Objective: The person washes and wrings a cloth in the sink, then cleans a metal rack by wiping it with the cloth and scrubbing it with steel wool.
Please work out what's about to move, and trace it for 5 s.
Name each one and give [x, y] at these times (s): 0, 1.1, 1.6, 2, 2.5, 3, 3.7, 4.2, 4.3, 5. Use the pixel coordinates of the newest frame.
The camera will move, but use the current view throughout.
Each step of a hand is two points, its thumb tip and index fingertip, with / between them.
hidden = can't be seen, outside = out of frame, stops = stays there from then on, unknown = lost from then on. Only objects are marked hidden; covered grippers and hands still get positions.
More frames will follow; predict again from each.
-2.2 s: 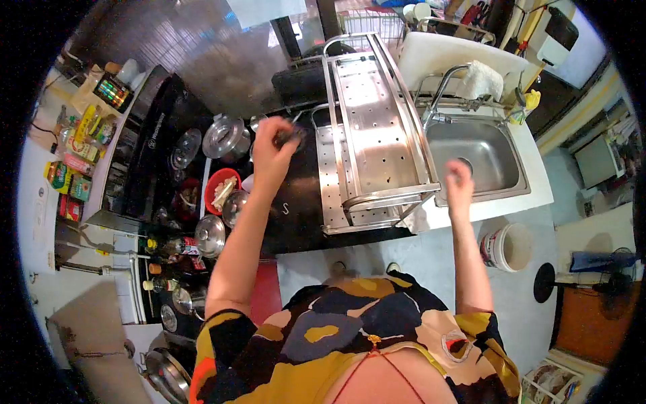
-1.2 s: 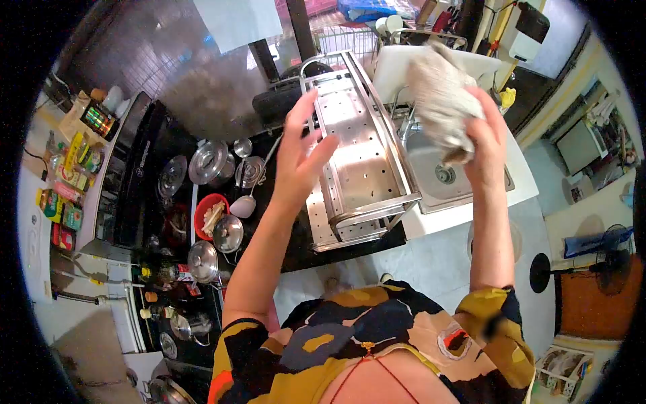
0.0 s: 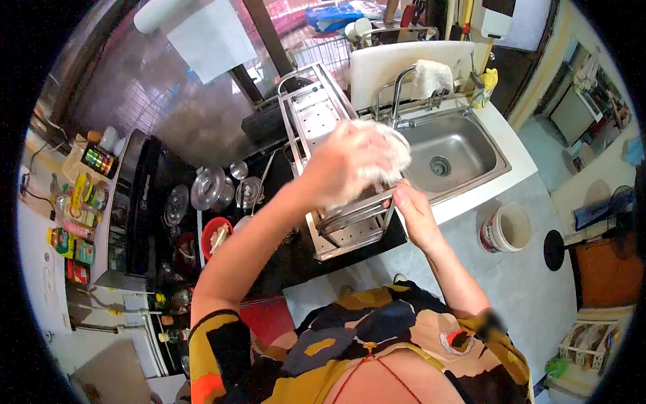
two-tier metal rack: [338, 162] [328, 154] [328, 159] [325, 154] [326, 163] [317, 152] [323, 153] [320, 153] [320, 152] [325, 150]
off-white cloth: [382, 151] [292, 100] [297, 150] [323, 174] [297, 134] [313, 201] [300, 123] [284, 60] [291, 61] [302, 88]
left hand: [370, 176]/[383, 163] [307, 111]/[316, 98] [309, 148]/[314, 137] [328, 213]/[345, 206] [321, 122]/[321, 100] [330, 207]/[352, 189] [307, 97]/[303, 87] [293, 71]/[301, 53] [298, 69]/[307, 53] [305, 61]/[297, 60]
right hand: [395, 192]/[386, 208] [361, 172]/[355, 137] [363, 167]/[358, 138] [363, 166]/[358, 138] [364, 167]/[359, 139] [362, 167]/[356, 140] stops

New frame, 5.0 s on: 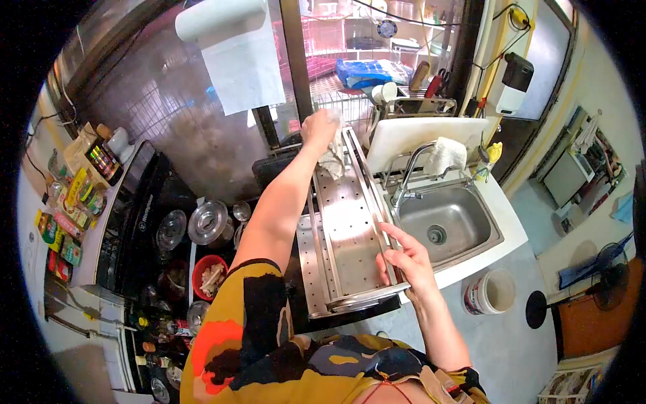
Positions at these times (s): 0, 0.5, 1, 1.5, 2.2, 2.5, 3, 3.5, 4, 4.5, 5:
off-white cloth: [331, 151] [326, 153] [334, 154] [334, 155] [328, 145] [321, 143] [315, 136] [322, 155] [320, 156] [290, 166] [257, 189]
left hand: [334, 121]/[326, 117] [336, 135]/[336, 119] [340, 121]/[329, 116] [354, 137]/[355, 125] [318, 117]/[325, 111] [302, 119]/[309, 115] [304, 111]/[308, 98] [335, 136]/[342, 126] [330, 135]/[329, 117] [290, 147]/[285, 126] [256, 169]/[245, 151]
right hand: [388, 254]/[382, 226] [386, 253]/[380, 225] [387, 253]/[381, 227] [385, 252]/[379, 227] [385, 250]/[379, 226] [385, 250]/[380, 224] [387, 252]/[381, 225] [387, 253]/[380, 228] [389, 263]/[390, 229] [414, 214]/[414, 196] [419, 174]/[415, 166]

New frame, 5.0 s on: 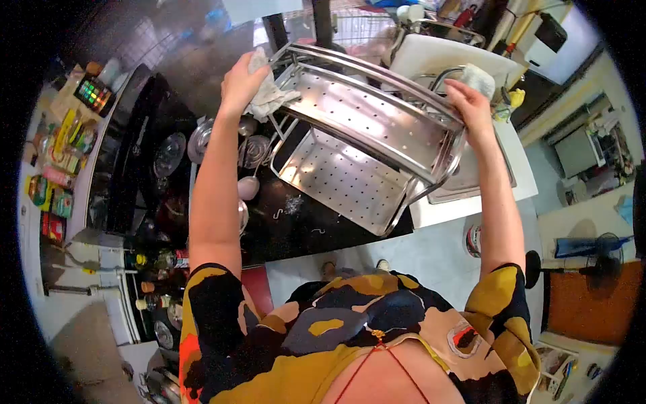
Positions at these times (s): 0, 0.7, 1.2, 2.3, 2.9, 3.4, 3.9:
two-tier metal rack: [358, 136] [363, 136] [358, 134] [378, 130] [386, 140] [375, 139] [362, 133]
off-white cloth: [264, 91] [253, 131] [223, 132] [447, 83] [332, 89] [361, 87] [417, 97]
left hand: [265, 68]/[253, 53] [229, 112]/[221, 103] [184, 122]/[186, 113] [465, 106]/[477, 95] [324, 62]/[322, 46] [365, 72]/[364, 54] [450, 128]/[454, 118]
right hand: [451, 87]/[445, 80] [489, 102]/[474, 102] [476, 143]/[465, 136] [467, 140]/[460, 140] stops

